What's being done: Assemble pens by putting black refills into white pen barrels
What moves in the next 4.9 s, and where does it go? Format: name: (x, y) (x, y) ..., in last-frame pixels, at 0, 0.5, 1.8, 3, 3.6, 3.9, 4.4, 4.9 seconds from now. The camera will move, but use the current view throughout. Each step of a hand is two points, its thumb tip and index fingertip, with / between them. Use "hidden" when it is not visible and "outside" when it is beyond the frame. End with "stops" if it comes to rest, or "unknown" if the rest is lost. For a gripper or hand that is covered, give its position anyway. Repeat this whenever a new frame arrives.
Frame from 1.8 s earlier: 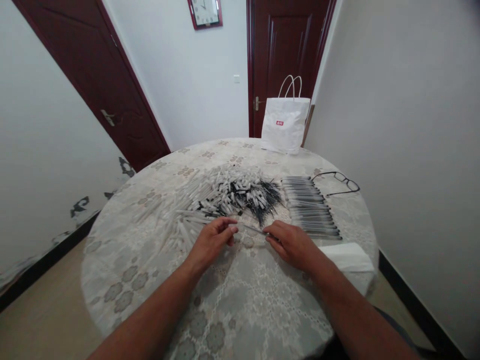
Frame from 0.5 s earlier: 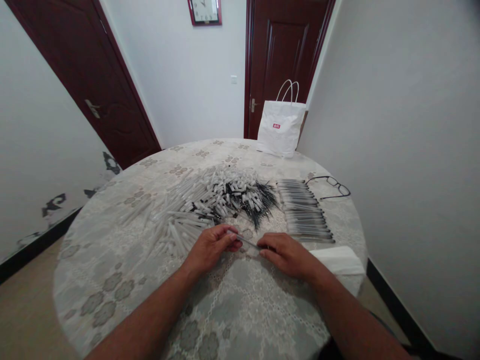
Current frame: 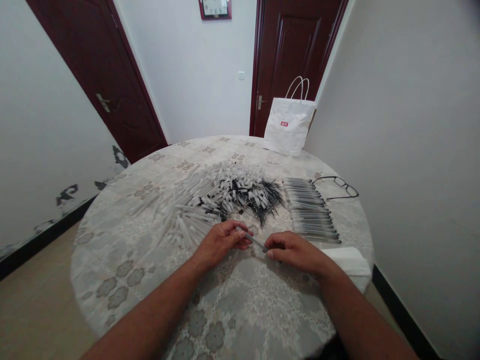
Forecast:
assembled white pen: (253, 240) (319, 217) hidden hidden hidden hidden hidden hidden
white pen barrel: hidden hidden hidden (234, 211) (222, 211) (216, 210) stops
left hand: (246, 232)/(248, 230) (235, 222)/(236, 222) (217, 217)/(222, 213) (228, 223)/(230, 214) (222, 212)/(215, 199) (219, 209)/(222, 211) (215, 207)/(216, 211) (216, 207)/(218, 212)
right hand: (269, 255)/(266, 258) (314, 218)/(310, 216) (254, 220)/(252, 220) (249, 212)/(248, 212) (234, 218)/(234, 214) (246, 209)/(245, 205) (262, 219)/(267, 216) (263, 218)/(259, 213)

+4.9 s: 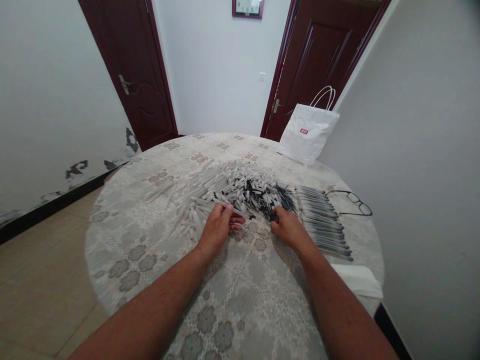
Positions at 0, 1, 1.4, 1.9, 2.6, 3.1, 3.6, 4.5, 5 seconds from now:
white pen barrel: (232, 209) (232, 209) (232, 209) (231, 207) (245, 219) (233, 209) stops
black pen refill: (276, 215) (273, 209) (273, 207) (266, 218) (259, 231) hidden hidden hidden hidden
left hand: (234, 205)/(234, 210) (233, 204)/(232, 209) (232, 204)/(232, 208) (231, 204)/(229, 208) (251, 221)/(250, 219) (235, 207)/(232, 209) stops
right hand: (275, 222)/(272, 217) (268, 211)/(266, 205) (266, 210)/(265, 208) (257, 218)/(256, 214) (267, 211)/(250, 209) (256, 217)/(255, 217) (261, 216)/(257, 210) (253, 218)/(255, 214) (253, 218)/(255, 215)

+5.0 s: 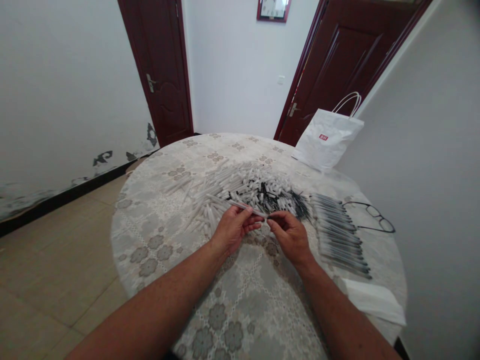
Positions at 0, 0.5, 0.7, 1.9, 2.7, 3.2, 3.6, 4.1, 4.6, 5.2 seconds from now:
white pen barrel: (248, 209) (249, 209) (249, 210) (253, 212) (253, 211) (254, 212) (254, 212) (254, 212) (262, 210) (308, 206)
left hand: (254, 208)/(251, 209) (255, 209)/(252, 210) (255, 209)/(252, 211) (257, 211)/(255, 213) (258, 212)/(254, 213) (258, 212)/(255, 214) (258, 212)/(255, 214) (258, 212)/(256, 214) (272, 213)/(268, 216) (272, 239)/(273, 237)
right hand: (269, 221)/(270, 217) (271, 221)/(270, 219) (271, 220)/(269, 219) (274, 223)/(271, 220) (273, 223)/(271, 226) (274, 224)/(272, 226) (273, 224)/(271, 223) (273, 222)/(272, 232) (280, 223)/(276, 219) (310, 209)/(307, 209)

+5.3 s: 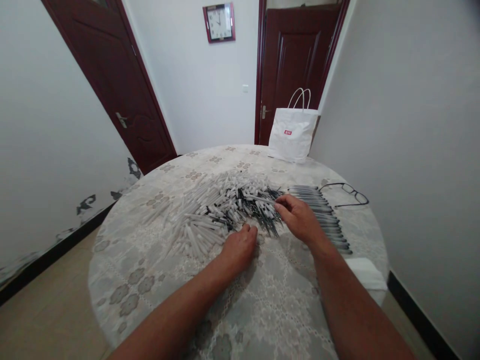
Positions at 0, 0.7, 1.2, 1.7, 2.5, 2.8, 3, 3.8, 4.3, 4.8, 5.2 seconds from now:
white pen barrel: (275, 202) (247, 214) (243, 216) (231, 219) (238, 221) (283, 224) (326, 216) hidden hidden hidden hidden
left hand: (253, 241)/(256, 239) (226, 219)/(227, 214) (226, 219)/(225, 214) (216, 212)/(217, 213) (233, 219)/(232, 217) (242, 230)/(240, 227) (236, 226)/(233, 224) (213, 226)/(214, 223) (219, 230)/(222, 227) (207, 230)/(210, 225) (197, 221)/(201, 218)
right hand: (278, 205)/(276, 205) (267, 210)/(264, 209) (261, 215)/(258, 213) (247, 231)/(241, 226) (248, 230)/(246, 228) (283, 225)/(279, 226) (325, 219)/(318, 219) (324, 220)/(320, 220) (272, 227)/(271, 228) (234, 245)/(233, 241) (221, 247)/(225, 246)

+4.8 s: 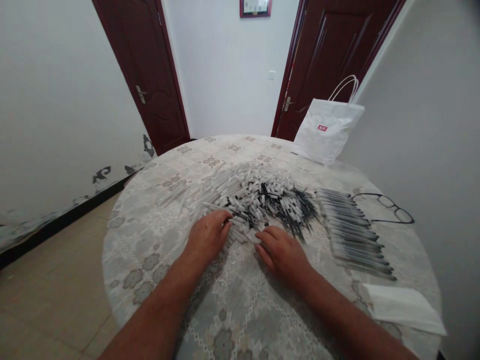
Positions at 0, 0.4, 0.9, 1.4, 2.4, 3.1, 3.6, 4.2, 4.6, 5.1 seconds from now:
white pen barrel: hidden (233, 234) (240, 233) (251, 225) (241, 220) (248, 213) (246, 213) (247, 212) (248, 213) (246, 210)
black pen refill: hidden hidden hidden hidden hidden (293, 213) (298, 214) (287, 219) (292, 231) (275, 219)
left hand: (229, 223)/(232, 219) (220, 212)/(224, 210) (226, 215)/(230, 213) (244, 221)/(244, 217) (247, 219)/(248, 222) (253, 208)/(251, 212) (250, 210)/(248, 215) (247, 209)/(246, 213) (248, 209)/(247, 214) (245, 207)/(243, 212)
right hand: (259, 246)/(256, 240) (242, 244)/(246, 243) (254, 243)/(255, 241) (265, 229)/(264, 232) (292, 227)/(296, 228) (292, 217)/(291, 220) (294, 213)/(295, 217) (279, 221)/(277, 219) (275, 226)/(270, 224) (287, 219)/(280, 213)

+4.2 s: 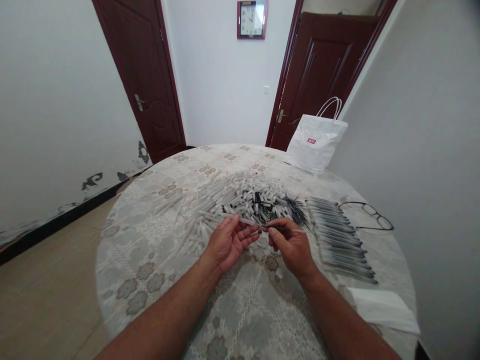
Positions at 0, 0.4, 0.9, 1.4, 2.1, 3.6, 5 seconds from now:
white pen barrel: (241, 220) (242, 221) (240, 218) (251, 229) (242, 220) (238, 217) (243, 220)
black pen refill: (277, 227) (282, 238) (267, 227) hidden hidden hidden hidden
small pen tip: hidden hidden hidden hidden hidden (259, 239) (262, 227)
left hand: (241, 217)/(240, 221) (242, 217)/(241, 222) (239, 215)/(237, 220) (259, 230)/(260, 232) (242, 216)/(241, 221) (240, 215)/(239, 218) (247, 219)/(244, 219)
right hand: (270, 229)/(269, 227) (266, 234)/(262, 231) (278, 226)/(271, 221) (267, 229)/(257, 226) (265, 235)/(261, 233) (264, 242)/(260, 241) (262, 230)/(263, 226)

